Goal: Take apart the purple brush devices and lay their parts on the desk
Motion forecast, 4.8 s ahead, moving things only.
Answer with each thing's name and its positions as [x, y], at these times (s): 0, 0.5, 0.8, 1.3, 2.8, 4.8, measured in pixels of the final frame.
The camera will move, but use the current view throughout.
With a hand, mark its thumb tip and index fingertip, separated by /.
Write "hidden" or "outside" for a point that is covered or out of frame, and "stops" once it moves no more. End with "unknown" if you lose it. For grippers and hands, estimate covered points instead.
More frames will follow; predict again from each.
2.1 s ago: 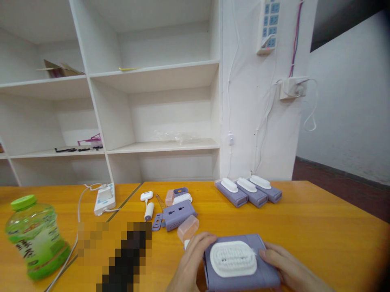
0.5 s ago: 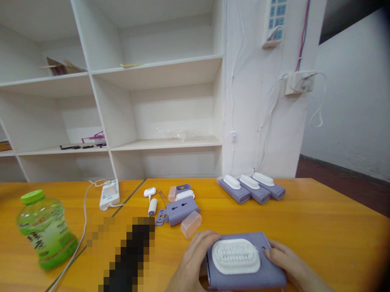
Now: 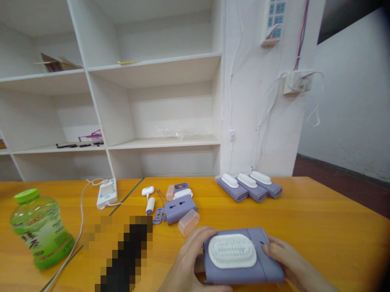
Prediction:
purple brush body with white bristle head: [234, 256] [235, 256] [235, 256] [235, 254] [249, 230] [237, 261]
purple end cap: [268, 254] [269, 253] [268, 253] [268, 250] [282, 240] [263, 248]
white lint roller: hidden hidden hidden hidden [191, 222] [183, 224]
left hand: outside/[215, 233] outside/[216, 234] outside/[219, 235] outside/[214, 240] [190, 225]/[192, 215] [229, 279]/[223, 241]

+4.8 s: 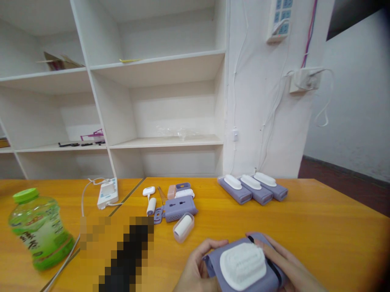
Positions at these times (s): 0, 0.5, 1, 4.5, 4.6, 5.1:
purple brush body with white bristle head: [243, 268] [244, 268] [241, 266] [248, 275] [246, 276] [247, 283]
purple end cap: [270, 255] [270, 255] [275, 257] [265, 230] stops
left hand: [234, 289]/[227, 247] [230, 279]/[228, 246] [227, 276]/[224, 241] unknown
right hand: [250, 241]/[249, 236] [252, 240]/[247, 234] [257, 233]/[252, 229] outside/[235, 245] outside/[232, 248] outside/[228, 256]

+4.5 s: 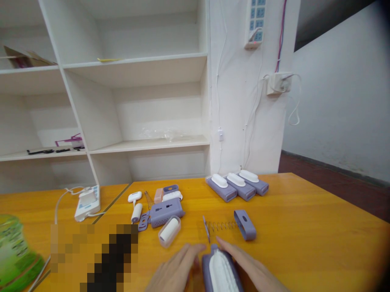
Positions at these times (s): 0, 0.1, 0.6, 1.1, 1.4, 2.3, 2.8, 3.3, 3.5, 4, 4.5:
purple brush body with white bristle head: [221, 273] [220, 274] [219, 282] [219, 287] outside outside [205, 277] stops
purple end cap: [245, 225] [245, 225] [245, 225] [245, 225] [245, 225] [245, 225] [245, 225] [249, 234] [245, 238] [248, 248] [247, 242]
metal coil spring: [221, 227] [221, 227] [221, 227] [221, 227] [221, 227] [221, 227] [221, 227] [216, 238] [215, 243] [211, 255] [212, 251]
flat purple slotted plate: [207, 229] [207, 229] [207, 229] [207, 229] [207, 229] [207, 229] [207, 229] [208, 237] [205, 246] [201, 249] [198, 252]
right hand: outside/[218, 244] outside/[215, 246] outside/[211, 255] outside/[209, 254] outside/[210, 255] outside/[218, 255] [220, 235]/[212, 215] [213, 249]/[208, 227] [213, 254]/[202, 236] [208, 257]/[201, 253] [213, 261]/[202, 253]

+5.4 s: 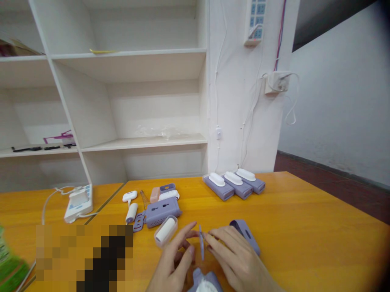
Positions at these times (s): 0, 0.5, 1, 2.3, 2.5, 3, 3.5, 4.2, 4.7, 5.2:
purple end cap: [246, 237] [246, 239] [239, 243] [228, 242] [219, 247] [206, 250] [213, 239] [196, 215] stops
metal coil spring: [210, 247] [211, 247] [212, 248] [203, 251] [199, 252] [196, 250] [193, 247] [178, 252] [164, 256] [164, 256]
flat purple slotted plate: [202, 243] [196, 250] [184, 233] stops
left hand: [193, 245]/[193, 228] [199, 251]/[196, 232] [186, 242]/[183, 217] [198, 254]/[195, 256] [201, 265]/[202, 240] [191, 253]/[197, 260] [191, 248]/[194, 262] [201, 269]/[206, 247] unknown
right hand: [217, 249]/[203, 238] [214, 257]/[200, 243] [224, 247]/[217, 215] [221, 264]/[213, 223] [206, 275]/[205, 225] [213, 275]/[202, 228] [219, 258]/[209, 220] [219, 232]/[214, 226] [219, 234]/[214, 235] [225, 240]/[208, 235]

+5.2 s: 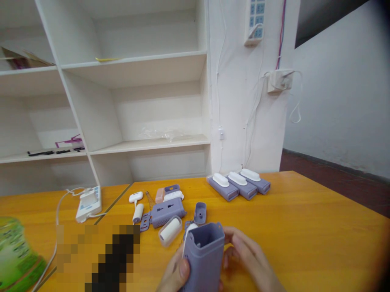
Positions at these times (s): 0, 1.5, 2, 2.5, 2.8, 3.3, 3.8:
purple brush body with white bristle head: hidden [208, 269] [212, 278] [211, 285] [208, 282] [212, 287] outside
right hand: [229, 240]/[212, 234] outside/[205, 242] outside/[208, 243] outside/[209, 241] outside/[203, 240] outside/[204, 247] outside/[206, 250]

